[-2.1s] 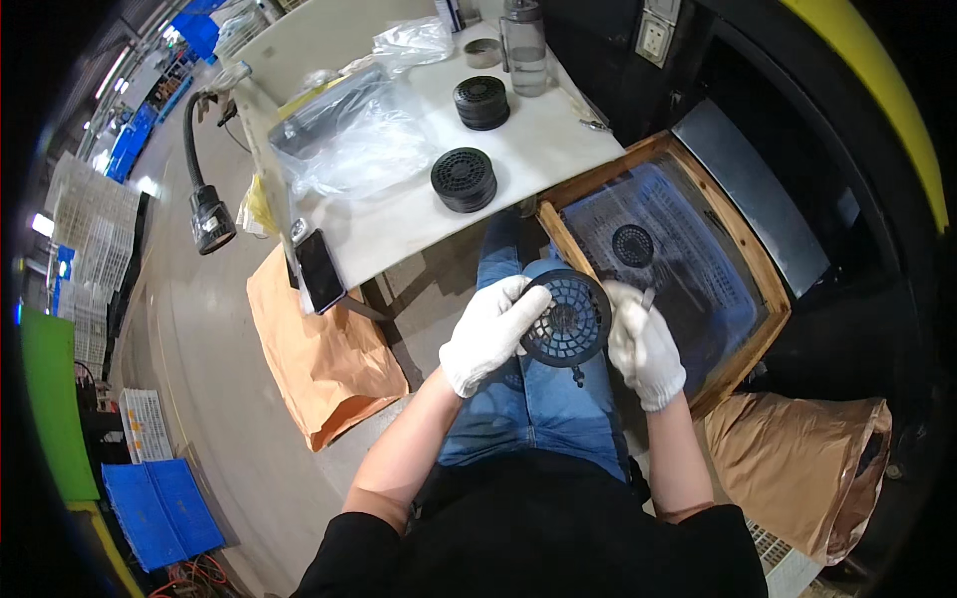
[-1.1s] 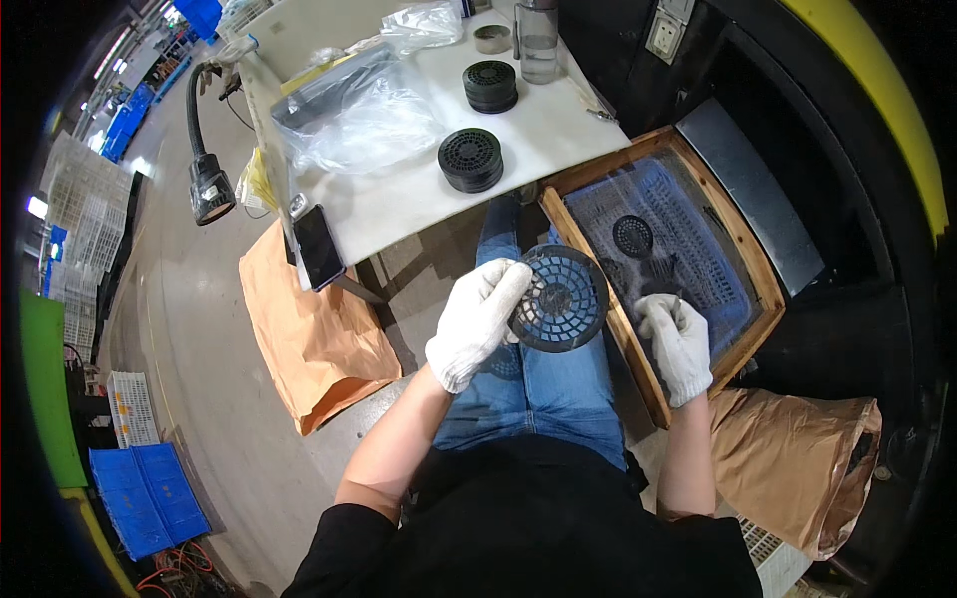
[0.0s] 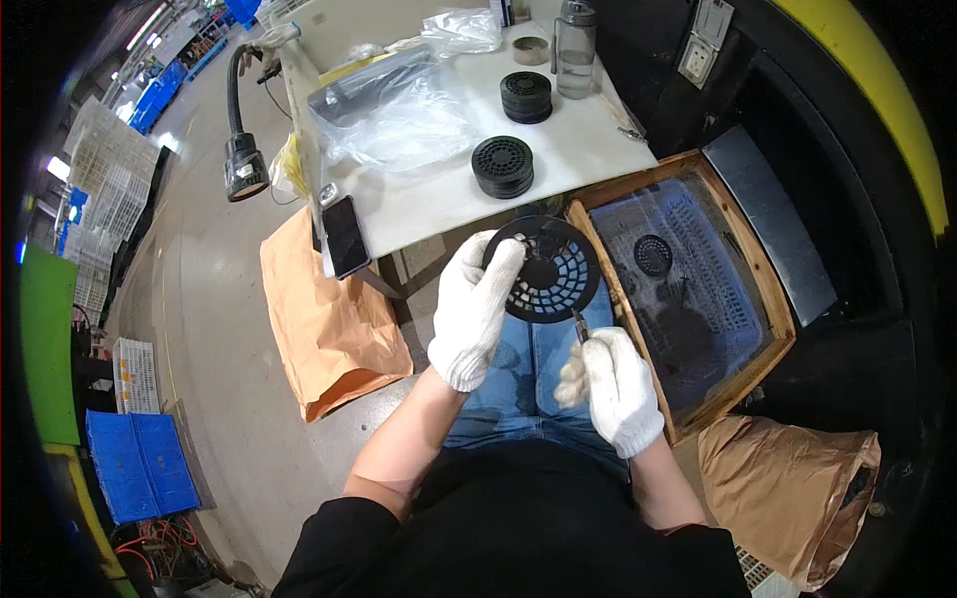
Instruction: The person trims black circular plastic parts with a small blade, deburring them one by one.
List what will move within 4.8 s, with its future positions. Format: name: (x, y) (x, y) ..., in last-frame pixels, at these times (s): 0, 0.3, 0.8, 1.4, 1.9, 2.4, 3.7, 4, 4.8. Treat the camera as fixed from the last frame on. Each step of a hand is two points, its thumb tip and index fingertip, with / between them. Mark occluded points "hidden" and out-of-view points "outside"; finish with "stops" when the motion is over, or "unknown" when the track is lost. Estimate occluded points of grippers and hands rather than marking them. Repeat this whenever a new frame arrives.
small metal trimming blade: (580, 327) (559, 331) (553, 338) (627, 314) (641, 359) (642, 345) hidden hidden (688, 289)
black plastic grille disc: (541, 269) (536, 271) (539, 272) (540, 276) (570, 387) (570, 337) (501, 170) (505, 172) (501, 160)
black plastic grille disc: (652, 256) (652, 256) (652, 256) (652, 256) (652, 256) (652, 256) (644, 259) (630, 282) (622, 291)
left hand: (514, 246)/(520, 236) (516, 248)/(518, 238) (510, 249)/(511, 241) (507, 252)/(515, 249) (569, 312)/(593, 316) (553, 297)/(571, 282) (503, 137)/(488, 128) (511, 197)/(523, 155) (527, 277)/(541, 283)
right hand: (589, 348)/(581, 342) (572, 355)/(572, 356) (565, 365)/(562, 353) (631, 331)/(616, 321) (586, 345)/(574, 361) (603, 316)/(586, 326) (627, 272)/(652, 250) (621, 299)/(633, 272) (666, 279)/(649, 289)

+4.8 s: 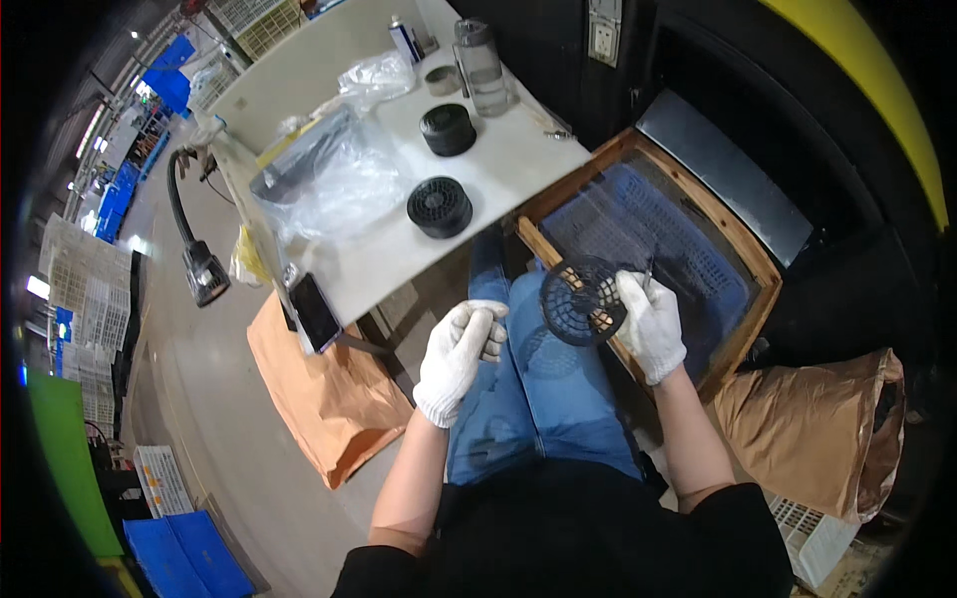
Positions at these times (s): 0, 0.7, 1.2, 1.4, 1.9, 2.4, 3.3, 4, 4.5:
small metal trimming blade: (648, 280) (632, 320) (636, 321) (640, 322) (639, 329) (638, 327) (603, 339) (604, 324) (604, 314)
black plastic grille disc: (583, 300) (558, 343) (554, 347) (554, 351) (553, 353) (555, 354) (551, 353) (560, 367) (547, 362)
left hand: (484, 314)/(500, 316) (501, 343)/(512, 345) (496, 346)/(502, 349) (494, 349)/(502, 353) (492, 347)/(501, 358) (496, 348)/(501, 363) (513, 332)/(520, 340) (520, 340)/(527, 353) (526, 335)/(528, 345)
right hand: (623, 277)/(609, 291) (605, 311)/(587, 326) (609, 314)/(602, 348) (610, 315)/(604, 349) (608, 321)/(604, 356) (609, 317)/(597, 349) (556, 389)/(551, 369) (553, 398)/(531, 372) (602, 313)/(574, 318)

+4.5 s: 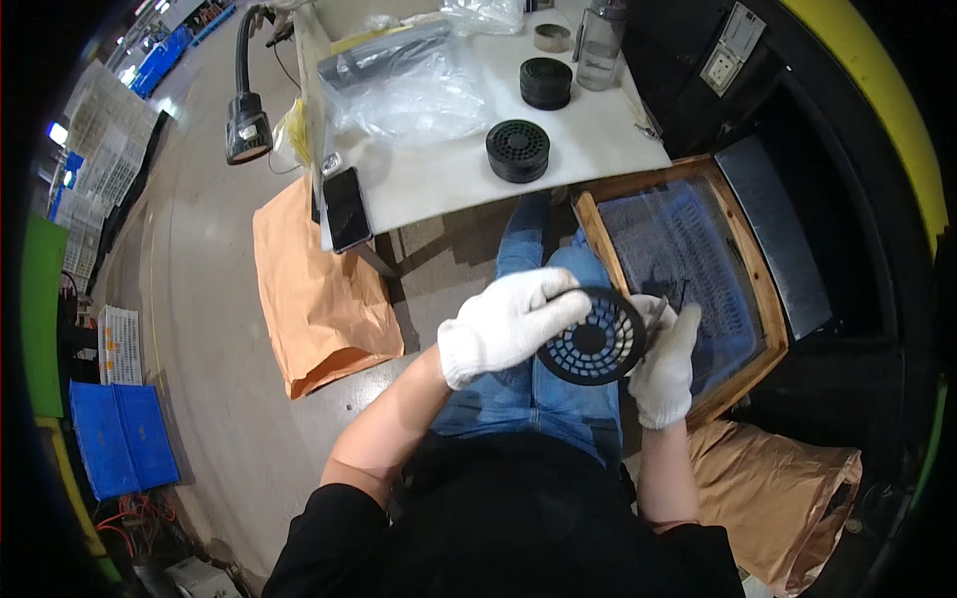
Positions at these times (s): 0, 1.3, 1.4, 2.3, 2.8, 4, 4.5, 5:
small metal trimming blade: (659, 309) (591, 240) (592, 233) (604, 176) (609, 152) stops
black plastic grille disc: (591, 336) (571, 272) (555, 287) (523, 152) (545, 183) hidden hidden hidden
stack of black grille discs: (517, 152) (517, 152) (517, 152) (524, 162) (545, 192) (551, 342) stops
left hand: (586, 302)/(579, 313) (547, 233)/(554, 212) (549, 245)/(558, 228) (516, 151)/(489, 147) (541, 186)/(527, 173) (490, 343)/(554, 286) (481, 341)/(549, 294) (479, 339)/(544, 303)
right hand: (656, 308)/(627, 304) (589, 255)/(581, 256) (565, 258)/(562, 265) (559, 135)/(588, 132) (557, 186)/(556, 193) (592, 371)/(592, 327) (590, 370)/(598, 322) (558, 393)/(580, 348)

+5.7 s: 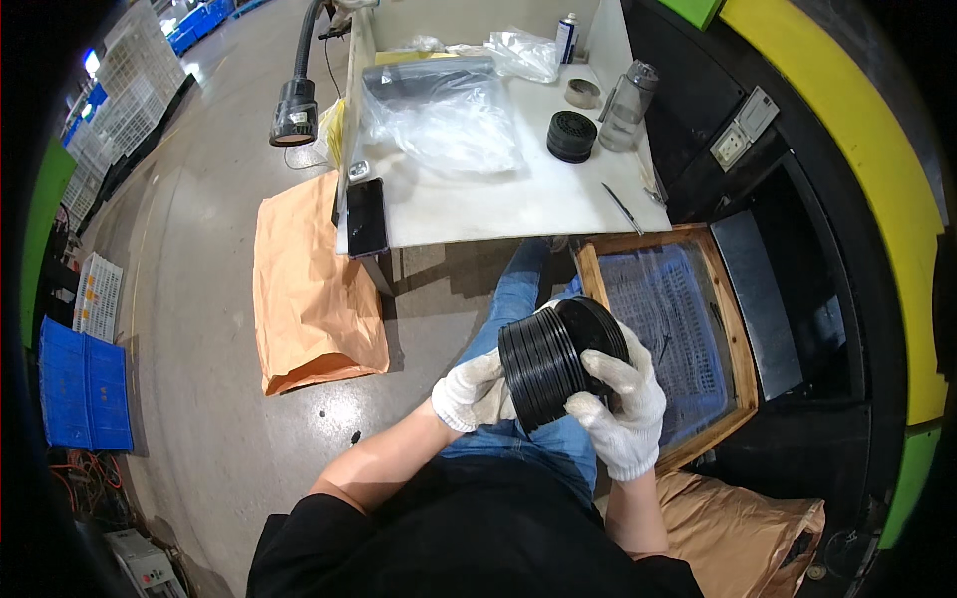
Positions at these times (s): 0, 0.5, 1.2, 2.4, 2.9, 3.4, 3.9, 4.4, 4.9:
stack of black grille discs: (558, 360) (556, 362) (560, 360) (558, 358) (558, 355) (548, 337) (551, 287) (522, 211) (530, 208)
black plastic grille disc: hidden hidden hidden hidden hidden (644, 332) (644, 332) (654, 340) (608, 343)
left hand: (498, 353)/(552, 335) (495, 355)/(552, 340) (497, 351)/(551, 334) (497, 349)/(551, 328) (499, 350)/(553, 337) (504, 334)/(539, 307) (520, 288)/(535, 293) (503, 208)/(513, 216) (601, 336)/(609, 336)
right hand: (570, 401)/(592, 360) (590, 387)/(600, 354) (564, 399)/(585, 362) (549, 408)/(579, 364) (530, 424)/(570, 370) (531, 388)/(590, 314) (608, 312)/(601, 303) (641, 365)/(646, 365) (584, 375)/(576, 377)

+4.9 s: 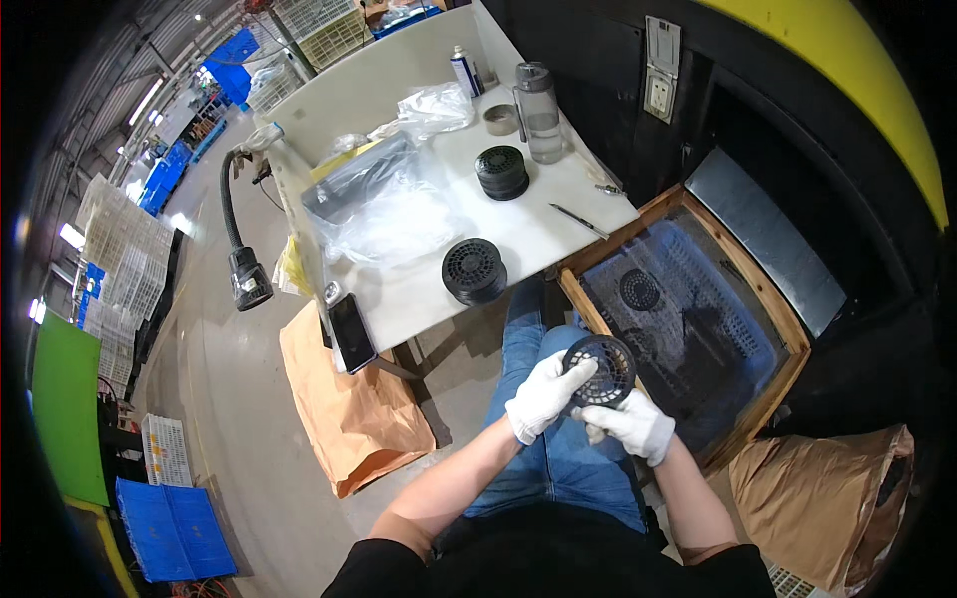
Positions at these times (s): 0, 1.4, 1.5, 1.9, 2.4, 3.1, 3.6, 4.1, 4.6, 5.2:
black plastic grille disc: (598, 372) (548, 455) (546, 435) (551, 380) (476, 270) (472, 266) (472, 266) (472, 266) (472, 266) hidden
black plastic grille disc: (640, 290) (640, 290) (640, 290) (640, 290) (638, 290) (615, 319) (547, 433) (531, 410) (493, 335) (480, 272)
left hand: (592, 365)/(604, 360) (529, 386)/(552, 376) (516, 377)/(536, 360) (543, 329)/(554, 313) (483, 254)/(468, 227) (558, 330)/(552, 260) (538, 370)/(560, 360) (510, 380)/(517, 355) (463, 306)/(464, 284) (474, 274)/(456, 262)
right hand: (588, 410)/(582, 413) (545, 407)/(536, 415) (559, 389)/(546, 396) (570, 330)/(549, 338) (626, 305)/(647, 267) (636, 306)/(637, 299) (567, 385)/(550, 393) (550, 383)/(546, 388) (503, 314)/(501, 315) (491, 272)/(512, 269)

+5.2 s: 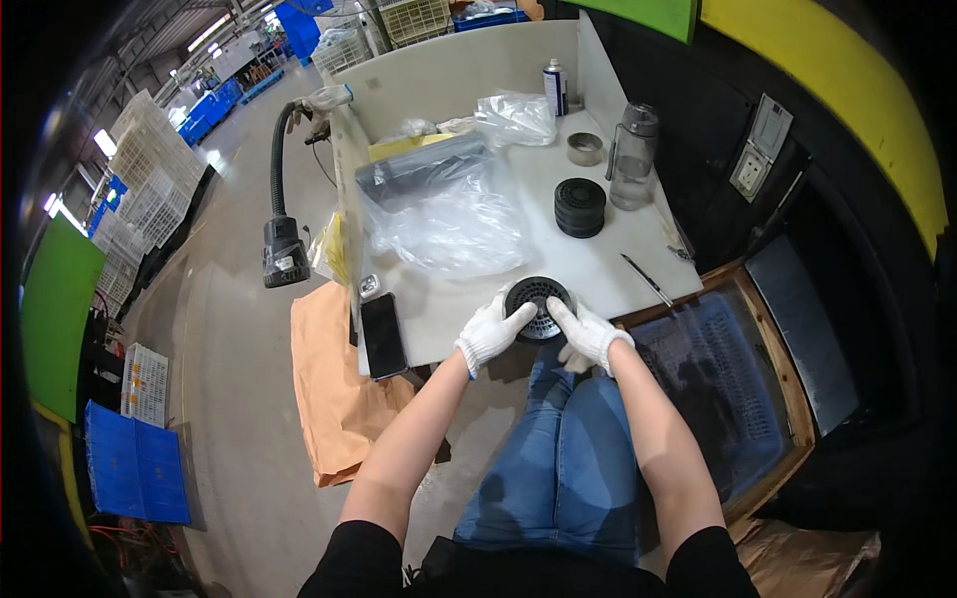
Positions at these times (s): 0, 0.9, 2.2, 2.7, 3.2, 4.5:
small metal trimming blade: (648, 280) (648, 280) (648, 280) (657, 298) hidden hidden
stack of black grille discs: (537, 311) (589, 190) stops
black plastic grille disc: (537, 305) (589, 176) stops
left hand: (531, 306)/(510, 286) (542, 158)/(539, 173) (566, 175)/(557, 176) (504, 354)/(500, 305) (490, 341)/(492, 303) (507, 312)/(492, 285)
right hand: (551, 310)/(567, 308) (607, 170)/(592, 183) (632, 196)/(628, 207) (657, 315)/(658, 309) (688, 471)/(695, 462) (679, 459)/(684, 459)

